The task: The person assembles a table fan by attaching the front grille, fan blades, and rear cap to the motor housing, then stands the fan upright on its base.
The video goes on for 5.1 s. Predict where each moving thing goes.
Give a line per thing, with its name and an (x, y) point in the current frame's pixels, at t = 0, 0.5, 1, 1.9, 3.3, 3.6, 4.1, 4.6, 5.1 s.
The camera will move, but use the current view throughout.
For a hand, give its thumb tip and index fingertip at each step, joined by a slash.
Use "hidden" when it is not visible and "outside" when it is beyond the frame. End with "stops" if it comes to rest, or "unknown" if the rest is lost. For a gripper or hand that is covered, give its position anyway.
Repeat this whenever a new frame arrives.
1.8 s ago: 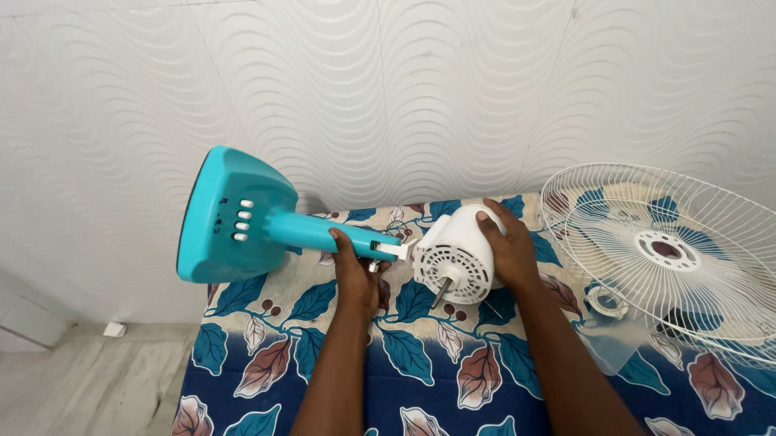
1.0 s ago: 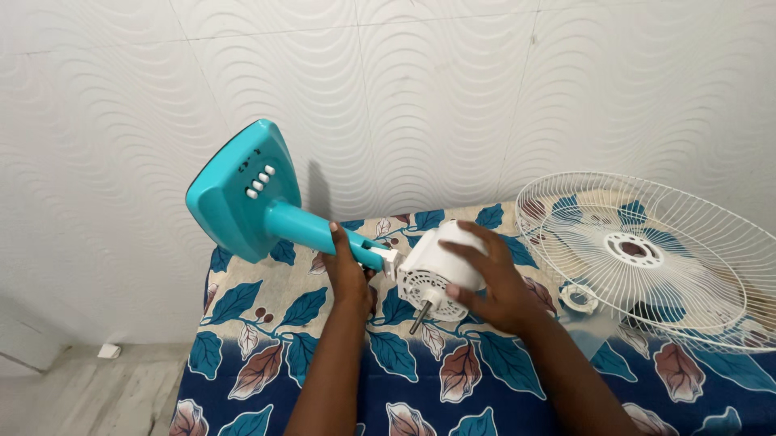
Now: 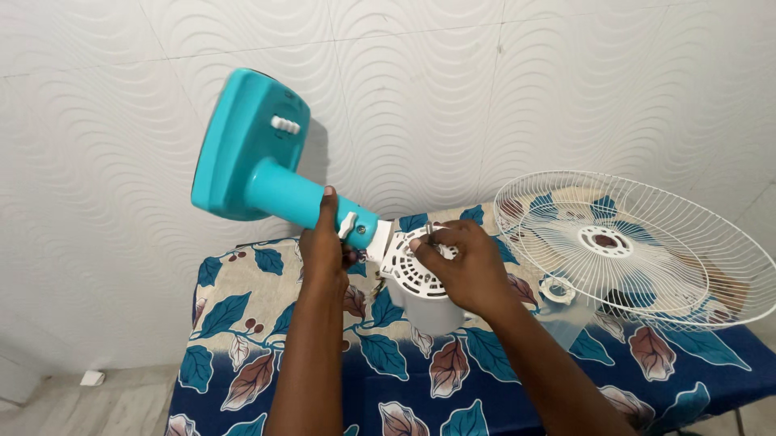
teal fan stand with white motor housing: (333, 214) (326, 251) (325, 252) (328, 259) (320, 257) (320, 259) (316, 266) stops
white wire fan grille: (605, 241) (605, 241) (605, 241) (608, 247) (433, 240) (429, 255) (415, 290) (407, 297) (421, 290)
left hand: (330, 190)/(343, 215) (326, 234)/(329, 251) (353, 256)/(335, 239) (411, 265)/(409, 259) (414, 294)/(398, 263) (419, 298)/(403, 265) (412, 290)/(398, 257) (409, 287)/(406, 264) (413, 301)/(415, 283)
right hand: (414, 249)/(424, 246) (410, 255)/(416, 262) (417, 251)/(421, 259) (565, 289)/(557, 287) (533, 351)/(527, 332) (532, 375)/(523, 351) (522, 396)/(517, 378) (480, 401)/(471, 374) (536, 385)/(503, 329)

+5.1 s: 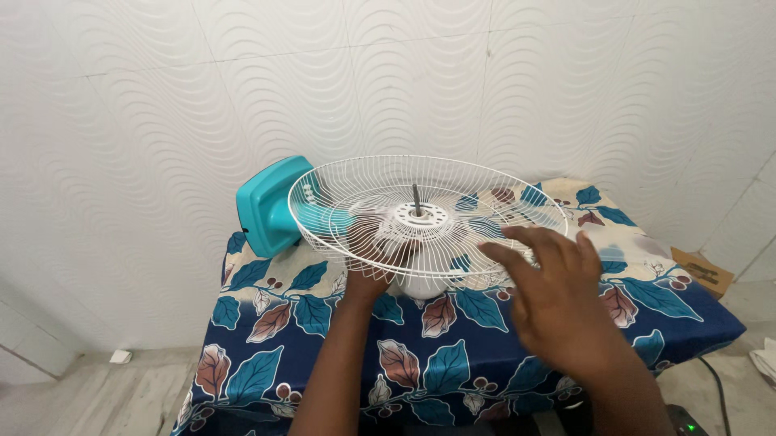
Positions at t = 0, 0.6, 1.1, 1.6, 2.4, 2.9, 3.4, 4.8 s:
left hand: (416, 253)/(417, 235) (410, 247)/(398, 221) (411, 237)/(387, 204) (412, 242)/(389, 209) (410, 249)/(387, 217) stops
right hand: (509, 296)/(482, 249) (585, 237)/(585, 206) (515, 280)/(522, 269) (591, 228)/(585, 217) (547, 227)/(541, 238) (554, 231)/(548, 241) (563, 229)/(549, 242) (561, 227)/(553, 235)

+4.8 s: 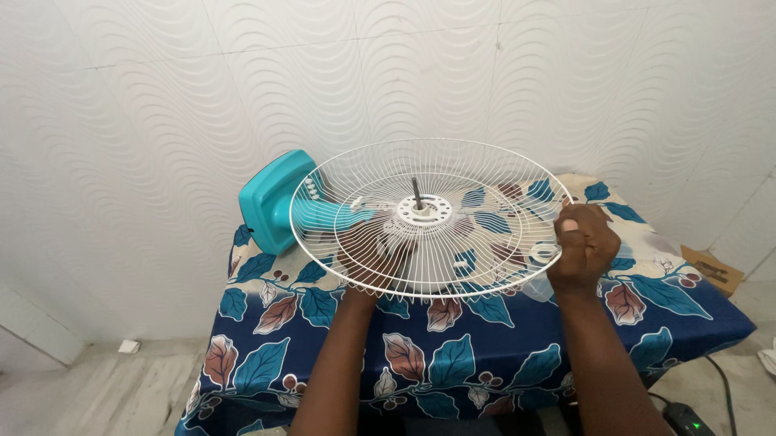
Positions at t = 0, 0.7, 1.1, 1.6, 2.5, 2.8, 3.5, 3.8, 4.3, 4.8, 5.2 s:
left hand: (417, 243)/(392, 212) (415, 250)/(388, 221) (418, 258)/(384, 221) (421, 265)/(383, 227) (419, 276)/(383, 243) (418, 276)/(386, 243) (421, 268)/(394, 241) (421, 260)/(397, 235) (422, 245)/(380, 212) (359, 219)/(350, 206) (363, 211)/(342, 191)
right hand: (570, 225)/(561, 233) (558, 223)/(552, 230) (562, 227)/(555, 231) (563, 234)/(556, 240) (561, 243)/(558, 248) (557, 246)/(552, 251) (553, 242)/(550, 246) (564, 232)/(559, 247) (575, 164)/(559, 191) (577, 209)/(565, 233) (568, 223)/(558, 243)

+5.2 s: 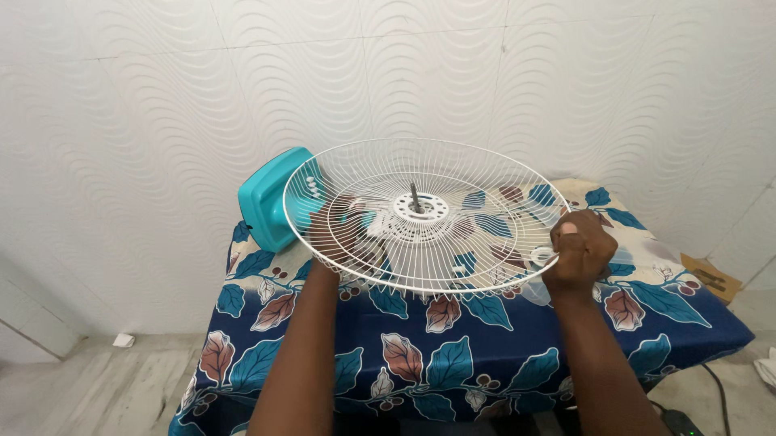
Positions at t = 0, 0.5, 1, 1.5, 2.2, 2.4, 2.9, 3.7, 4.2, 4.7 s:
white plastic lock nut: (543, 257) (543, 257) (543, 257) (543, 257) (543, 257) (543, 257) (543, 257) (543, 257) (543, 257) (581, 208)
left hand: (364, 211)/(344, 190) (341, 224)/(300, 183) (316, 212)/(291, 192) (273, 205)/(282, 199) (280, 224)/(278, 215) (280, 219)/(280, 213) (297, 178)/(302, 172) (278, 167)/(299, 167) (273, 191)/(293, 183) (285, 173)/(303, 172)
right hand: (571, 228)/(560, 248) (566, 216)/(562, 234) (553, 204)/(551, 220) (555, 199)/(544, 215) (528, 176)/(509, 178) (499, 191)/(507, 184) (506, 228)/(518, 197) (461, 244)/(464, 222) (584, 188)/(579, 196) (567, 207)/(582, 208)

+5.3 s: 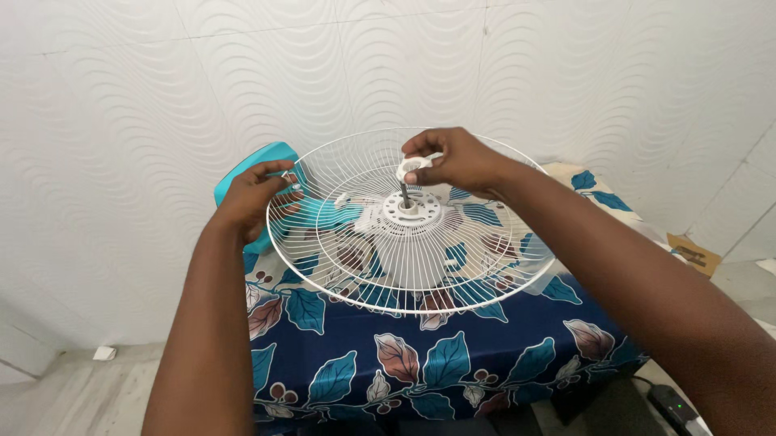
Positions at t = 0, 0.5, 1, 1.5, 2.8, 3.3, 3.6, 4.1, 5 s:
teal fan stand with white motor housing: (327, 214) (327, 214) (327, 214) (327, 214) (327, 214) (328, 204) (324, 197) (328, 186) (312, 224)
white plastic lock nut: (413, 168) (419, 196) (419, 196) (414, 187) (414, 200) stops
left hand: (288, 180)/(290, 167) (291, 178)/(303, 184) (284, 183)/(299, 184) (280, 181)/(300, 184) (279, 170)/(309, 180) (298, 189)/(314, 186) (291, 198)/(308, 190) (294, 185)/(314, 173) (283, 210)/(310, 193)
right hand: (405, 179)/(403, 152) (413, 213)/(404, 193) (418, 214)/(403, 188) (410, 200)/(401, 183) (408, 215)/(405, 195) (409, 217)/(406, 193) (409, 218)/(402, 193) (403, 213)/(399, 189) (404, 220)/(407, 190)

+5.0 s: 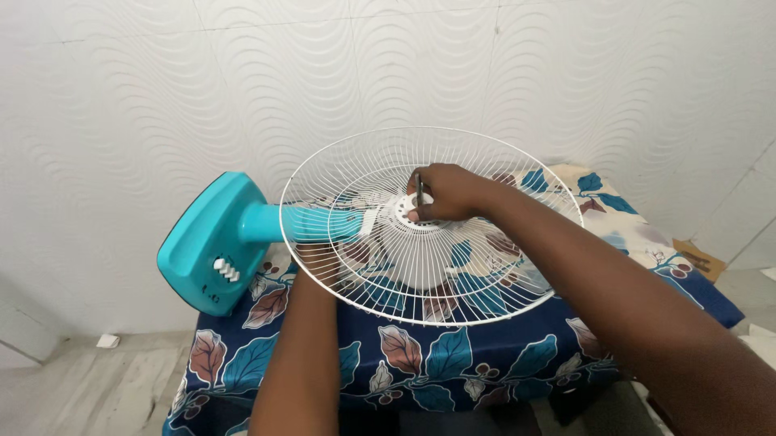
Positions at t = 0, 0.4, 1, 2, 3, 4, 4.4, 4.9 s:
white plastic lock nut: (423, 201) (424, 201) (427, 203) (427, 204) (420, 203) (416, 163) (500, 156) (523, 165)
left hand: (293, 209)/(320, 194) (279, 227)/(309, 207) (252, 209)/(277, 203) (372, 228)/(373, 199) (369, 232)/(379, 201) (380, 229)/(380, 202) (314, 178)/(302, 162) (306, 186)/(308, 182)
right hand: (412, 223)/(415, 194) (414, 225)/(414, 198) (428, 226)/(420, 205) (431, 228)/(418, 192) (416, 224)/(430, 201) (422, 182)/(430, 174) (503, 163)/(515, 154) (526, 164)/(537, 178)

